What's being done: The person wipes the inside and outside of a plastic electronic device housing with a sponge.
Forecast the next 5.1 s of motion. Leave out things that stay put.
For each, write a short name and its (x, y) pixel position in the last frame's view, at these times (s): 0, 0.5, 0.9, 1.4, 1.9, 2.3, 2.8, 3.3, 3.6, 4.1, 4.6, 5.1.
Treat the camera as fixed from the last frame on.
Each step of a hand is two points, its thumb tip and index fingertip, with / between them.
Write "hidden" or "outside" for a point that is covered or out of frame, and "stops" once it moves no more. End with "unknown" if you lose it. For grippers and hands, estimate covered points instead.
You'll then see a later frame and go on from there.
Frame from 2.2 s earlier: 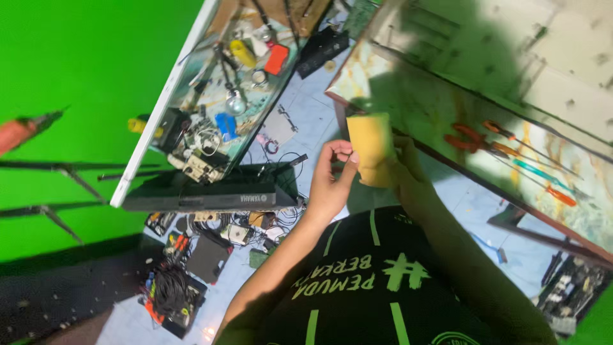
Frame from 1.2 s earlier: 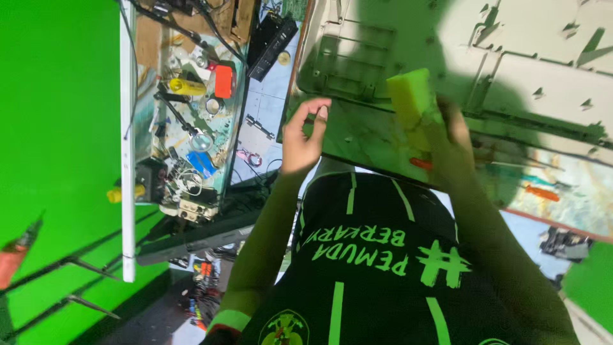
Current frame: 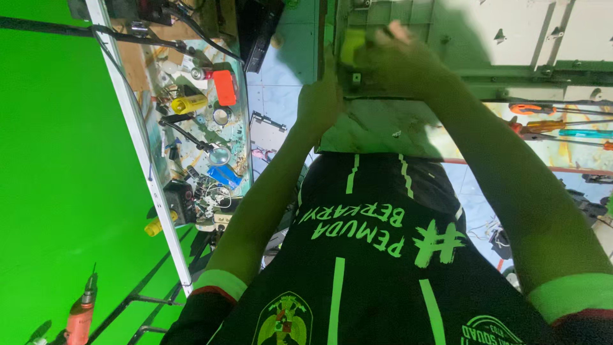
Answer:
yellow sponge: (356, 48) (356, 68) (358, 54) (362, 33) (387, 68) (399, 58) (370, 71) (383, 63) (373, 84) (368, 58) (346, 72) (335, 64)
left hand: (336, 91)/(326, 65) (340, 95)/(332, 102) (335, 103)/(329, 108) (339, 104)/(334, 104) (337, 94)/(332, 98) (338, 93)/(332, 98) (340, 97)/(338, 95) (338, 93)/(332, 101) (339, 98)/(333, 90) (352, 96)/(334, 95) (362, 107)/(337, 92) (362, 103)/(340, 94)
right hand: (384, 52)/(384, 29) (378, 66)/(380, 48) (377, 54)/(367, 37) (367, 38)/(369, 34) (392, 91)/(388, 72) (399, 89)/(391, 73) (388, 74)/(384, 55) (402, 83)/(398, 67) (392, 87)/(386, 72) (385, 80)/(378, 66) (367, 67)/(357, 55) (377, 66)/(362, 52)

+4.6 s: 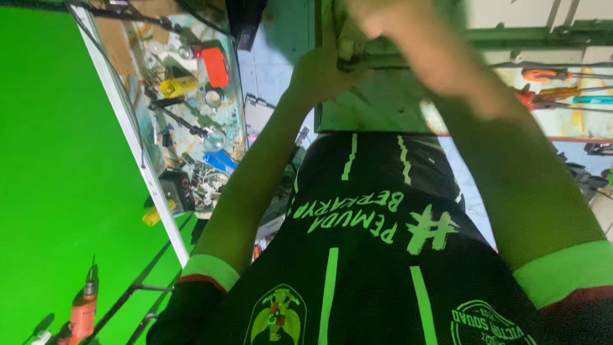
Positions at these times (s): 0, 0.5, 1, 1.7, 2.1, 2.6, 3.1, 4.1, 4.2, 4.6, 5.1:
yellow sponge: (349, 34) (337, 23) (340, 13) outside outside (382, 2) (363, 58) (480, 8) (467, 14) (434, 28) (446, 38)
left hand: (368, 70)/(340, 55) (369, 65)/(344, 57) (370, 66)/(351, 51) (367, 73)/(339, 46) (368, 69)/(333, 31) (366, 67)/(348, 52) (367, 73)/(343, 35) (379, 61)/outside (402, 63)/(398, 7) (432, 52)/(432, 32) (437, 45)/(429, 26)
right hand: (372, 26)/(360, 13) (383, 23)/(366, 8) (365, 38)/(359, 19) (361, 27)/(370, 10) (371, 19)/(370, 10) (383, 33)/(378, 19) (390, 49)/(371, 26) (492, 16)/outside unknown

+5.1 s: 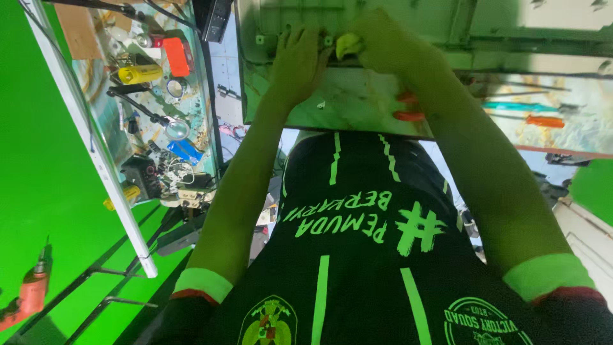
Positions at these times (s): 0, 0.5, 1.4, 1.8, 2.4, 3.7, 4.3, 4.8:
yellow sponge: (349, 45) (352, 48) (424, 40) (394, 45) (365, 53) (361, 58) (391, 45) (430, 47)
left hand: (328, 51)/(321, 32) (327, 54)/(321, 36) (331, 54)/(323, 36) (367, 76)/(350, 35) (369, 73)/(351, 17) (342, 64)/(346, 8) (352, 76)/(351, 19) (370, 73)/(359, 33)
right hand: (362, 35)/(366, 39) (363, 36)/(366, 35) (414, 52)/(412, 41) (408, 65)/(405, 49) (382, 68)/(378, 49) (367, 97)/(363, 65) (402, 87)/(396, 55) (420, 96)/(431, 51)

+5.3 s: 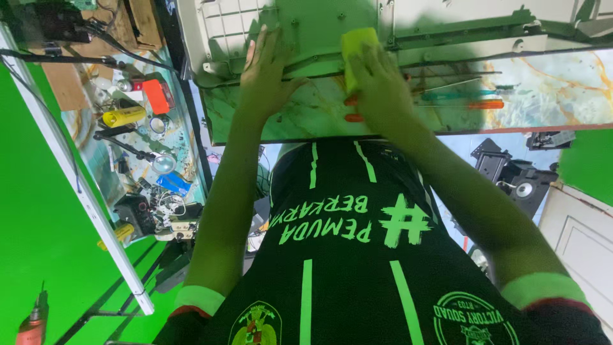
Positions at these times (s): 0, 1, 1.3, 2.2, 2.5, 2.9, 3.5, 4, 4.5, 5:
yellow sponge: (359, 52) (273, 73) (294, 68) (243, 52) (269, 54) (258, 48) (280, 42) (288, 55) (249, 55) (245, 54)
left hand: (308, 82)/(291, 46) (210, 83)/(209, 66) (199, 85)/(198, 47) (210, 91)/(190, 47) (214, 87)/(193, 49) (212, 86)/(191, 48) (224, 94)/(201, 47) (225, 82)/(206, 46) (225, 86)/(206, 53) (227, 84)/(204, 51)
right hand: (358, 93)/(358, 56) (267, 107)/(266, 72) (304, 91)/(308, 94) (252, 65)/(252, 54) (287, 65)/(296, 59) (268, 59)/(277, 55) (282, 50)/(296, 45) (294, 47)/(302, 49) (277, 67)/(260, 56) (256, 69)/(247, 60)

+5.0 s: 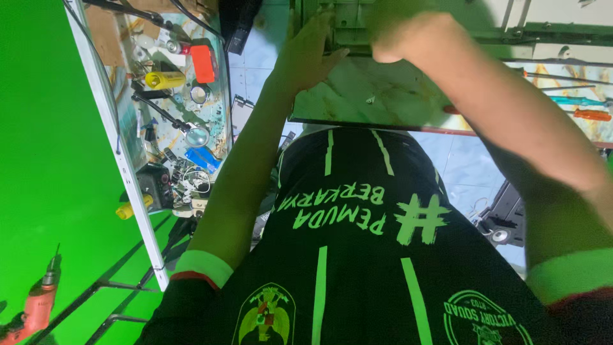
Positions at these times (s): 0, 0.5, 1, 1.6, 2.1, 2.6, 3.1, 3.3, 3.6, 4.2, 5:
yellow sponge: (379, 21) (382, 31) (400, 32) (381, 47) (382, 45) (382, 50) (374, 28) (352, 24) (340, 20) (335, 16) (315, 18)
left hand: (343, 53)/(328, 12) (346, 52)/(330, 11) (346, 49)/(330, 8) (343, 54)/(328, 20) (342, 54)/(329, 22) (346, 50)/(331, 11) (346, 54)/(329, 14) (337, 58)/(311, 6) (315, 61)/(301, 1) stops
right hand: (391, 39)/(374, 29) (382, 33)/(371, 22) (399, 48)/(401, 3) (404, 59)/(411, 65) (398, 36)/(406, 44) (404, 47)/(412, 55) (387, 33)/(390, 22) (368, 32)/(371, 23) (341, 25)/(346, 20) (324, 16)/(336, 24) (321, 25)/(333, 24)

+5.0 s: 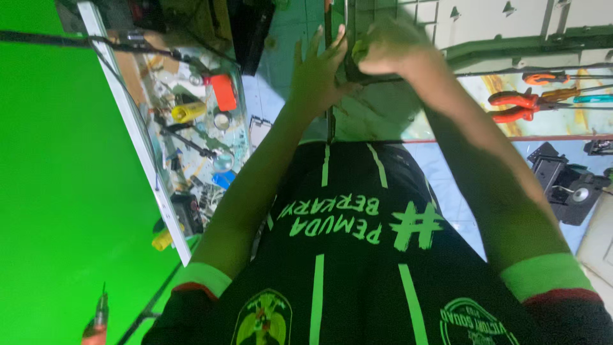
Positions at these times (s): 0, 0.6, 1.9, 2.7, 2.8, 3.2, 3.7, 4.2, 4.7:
yellow sponge: (361, 50) (368, 43) (358, 61) (377, 73) (376, 78) (368, 76) (363, 74) (372, 76) (390, 41)
left hand: (358, 88)/(344, 32) (356, 93)/(346, 36) (358, 91)/(341, 42) (362, 77)/(360, 59) (366, 77)/(361, 66) (365, 86)/(360, 71) (363, 92)/(364, 70) (362, 74)/(363, 72) (355, 66)/(353, 34)
right hand: (370, 57)/(378, 53) (379, 54)/(384, 54) (385, 69)/(354, 49) (391, 83)/(390, 66) (392, 79)/(372, 51) (386, 66)/(386, 43) (379, 69)/(378, 58) (388, 75)/(386, 49) (388, 51)/(412, 30)

